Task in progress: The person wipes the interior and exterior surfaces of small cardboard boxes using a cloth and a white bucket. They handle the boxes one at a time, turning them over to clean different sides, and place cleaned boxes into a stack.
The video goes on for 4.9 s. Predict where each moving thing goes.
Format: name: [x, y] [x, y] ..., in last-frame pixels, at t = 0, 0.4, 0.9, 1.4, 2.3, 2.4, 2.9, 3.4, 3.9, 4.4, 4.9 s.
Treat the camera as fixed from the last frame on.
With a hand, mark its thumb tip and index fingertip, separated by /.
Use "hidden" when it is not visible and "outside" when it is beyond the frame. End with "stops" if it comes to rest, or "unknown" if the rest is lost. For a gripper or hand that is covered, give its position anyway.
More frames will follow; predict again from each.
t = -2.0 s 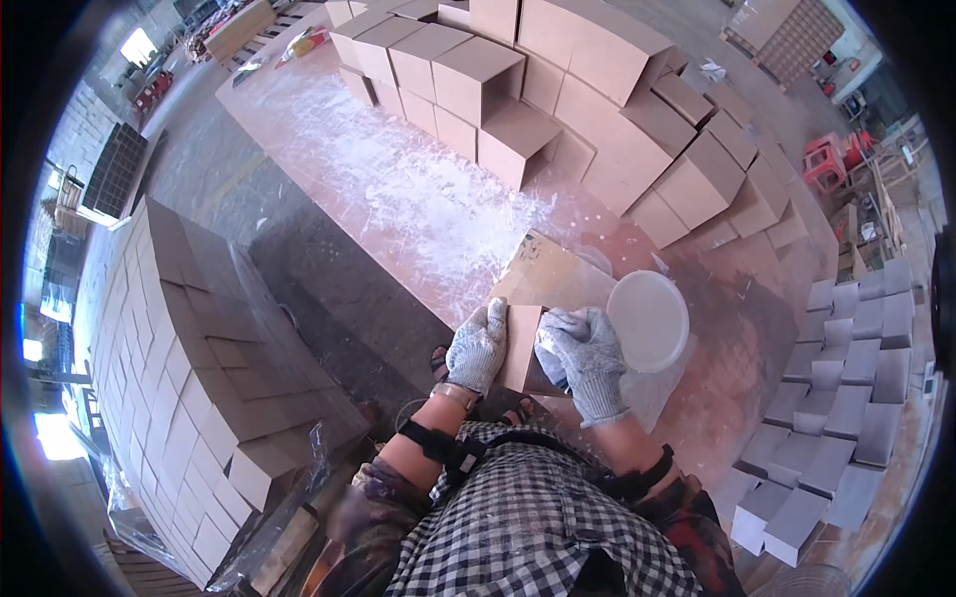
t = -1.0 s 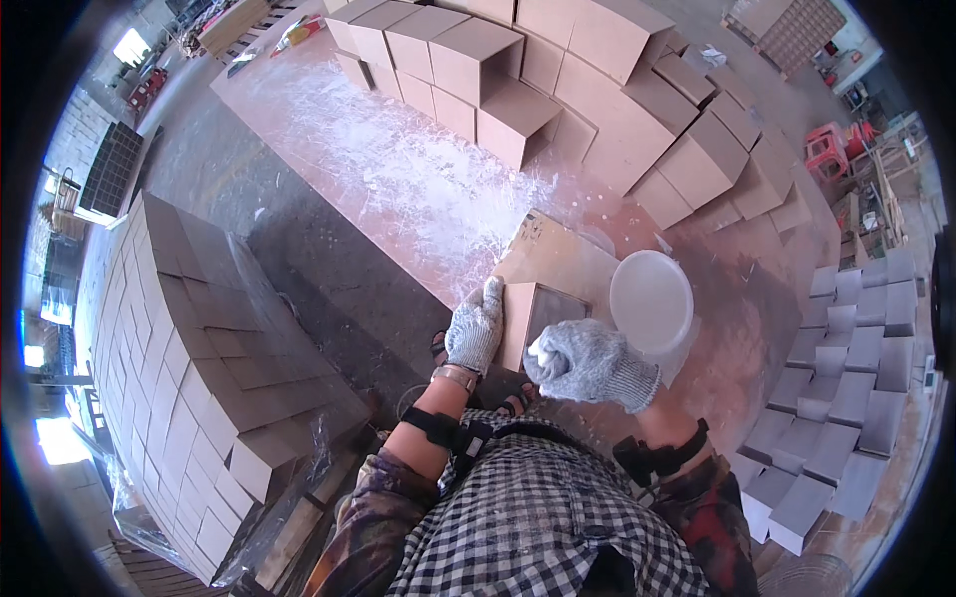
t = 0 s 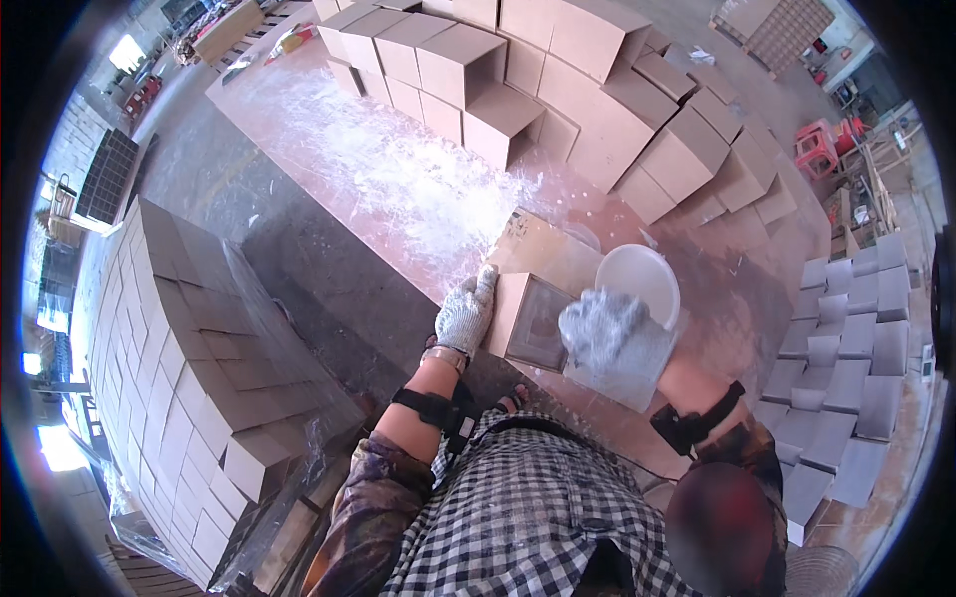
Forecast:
gray wiping cloth: [571, 337] [566, 374] [579, 338] [574, 370] [553, 323] [575, 317] [567, 319] [570, 371] [550, 354] [560, 373] [582, 319]
right hand: [582, 349]/[581, 340] [555, 384]/[572, 377] [583, 338]/[583, 333] [569, 386]/[578, 371] [555, 312]/[564, 310] [567, 304]/[576, 304] [564, 308]/[567, 309] [560, 376]/[568, 367] [551, 351]/[558, 347] [550, 386]/[565, 372] [581, 310]/[586, 310]

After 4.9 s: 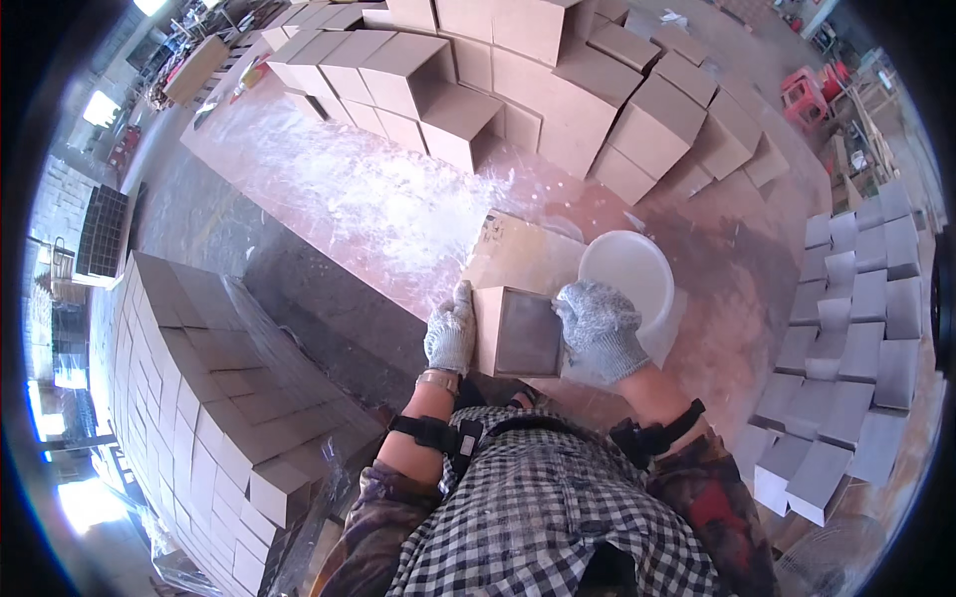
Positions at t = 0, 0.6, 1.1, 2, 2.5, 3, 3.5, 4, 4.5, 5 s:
gray wiping cloth: [565, 318] [552, 311] [508, 372] [557, 383] [510, 352] [575, 315] [564, 385] [554, 369] [562, 377] [570, 384]
left hand: [462, 283]/[465, 313] [465, 286]/[466, 308] [462, 286]/[466, 309] [462, 294]/[463, 294] [461, 283]/[464, 311] stops
right hand: [563, 309]/[568, 307] [548, 293]/[556, 292] [511, 371]/[511, 369] [551, 399]/[558, 388] [514, 388]/[508, 364] [567, 317]/[576, 310] [557, 391]/[564, 381] [550, 363]/[555, 361] [557, 366]/[560, 362] [559, 392]/[564, 376]

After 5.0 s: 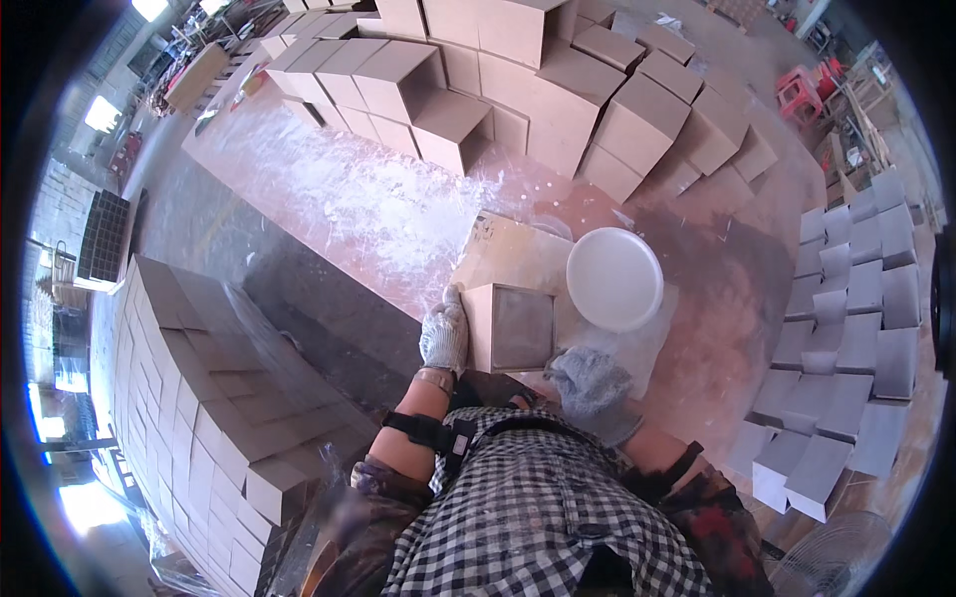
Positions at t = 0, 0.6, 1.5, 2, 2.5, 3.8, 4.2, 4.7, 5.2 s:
small open brown box: [508, 327] [490, 321] [505, 303] [487, 290] [489, 295] [492, 292] [494, 294] [473, 274] [486, 279]
gray wiping cloth: [560, 379] [583, 336] [586, 339] [541, 275] [532, 350] [528, 343] [528, 256] [572, 350] [545, 269]
left hand: [449, 287]/[455, 316] [420, 290]/[443, 301] [485, 323]/[491, 313] [497, 344]/[508, 333] [505, 344]/[499, 330] [471, 340]/[460, 329] [475, 338]/[463, 329] [495, 327]/[478, 327] [464, 322]/[462, 296]
right hand: [549, 387]/[553, 371] [582, 320]/[584, 308] [603, 322]/[600, 302] [540, 264]/[545, 255] [530, 339]/[544, 332] [525, 316]/[536, 321] [525, 253]/[539, 251] [560, 339]/[559, 331] [539, 250]/[550, 249]

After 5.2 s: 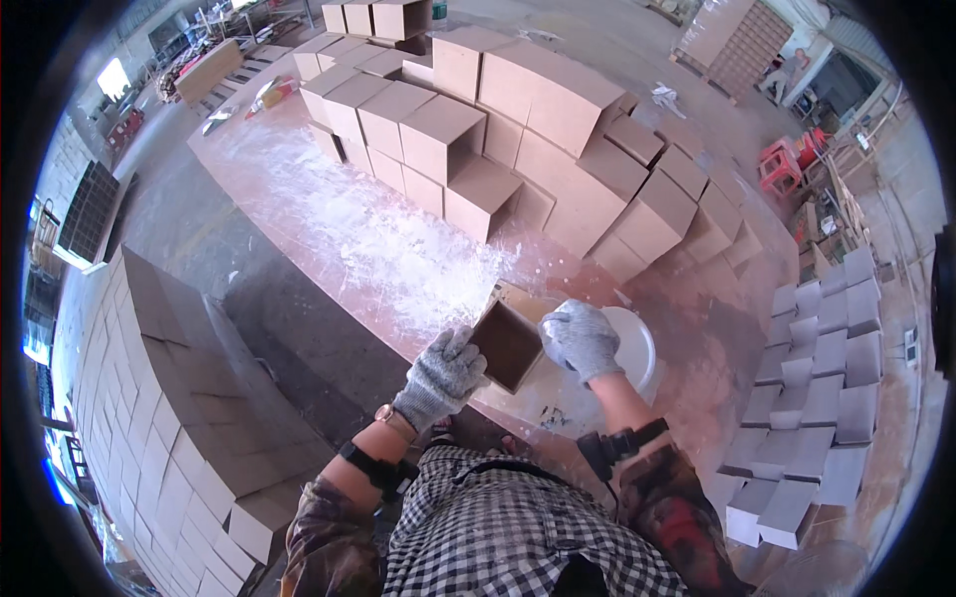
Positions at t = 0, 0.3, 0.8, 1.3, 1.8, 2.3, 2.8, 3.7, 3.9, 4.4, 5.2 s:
gray wiping cloth: [554, 340] [514, 405] [522, 393] [533, 374] [559, 335] [539, 411] [552, 397] [532, 388] [568, 334] [540, 405] [559, 382]
left hand: [479, 383]/[480, 360] [479, 382]/[476, 368] [482, 386]/[476, 369] [484, 388]/[482, 369] [488, 382]/[486, 366] [490, 380]/[476, 373] [457, 364]/[466, 360] [493, 389]/[501, 383] stops
right hand: [552, 323]/[559, 322] [515, 390]/[529, 394] [522, 376]/[535, 382] [534, 364]/[542, 367] [560, 322]/[570, 326] [531, 405]/[541, 402] [548, 387]/[560, 381] [536, 374]/[547, 379] [568, 323]/[578, 329] [539, 401]/[547, 397] [561, 368]/[564, 367]

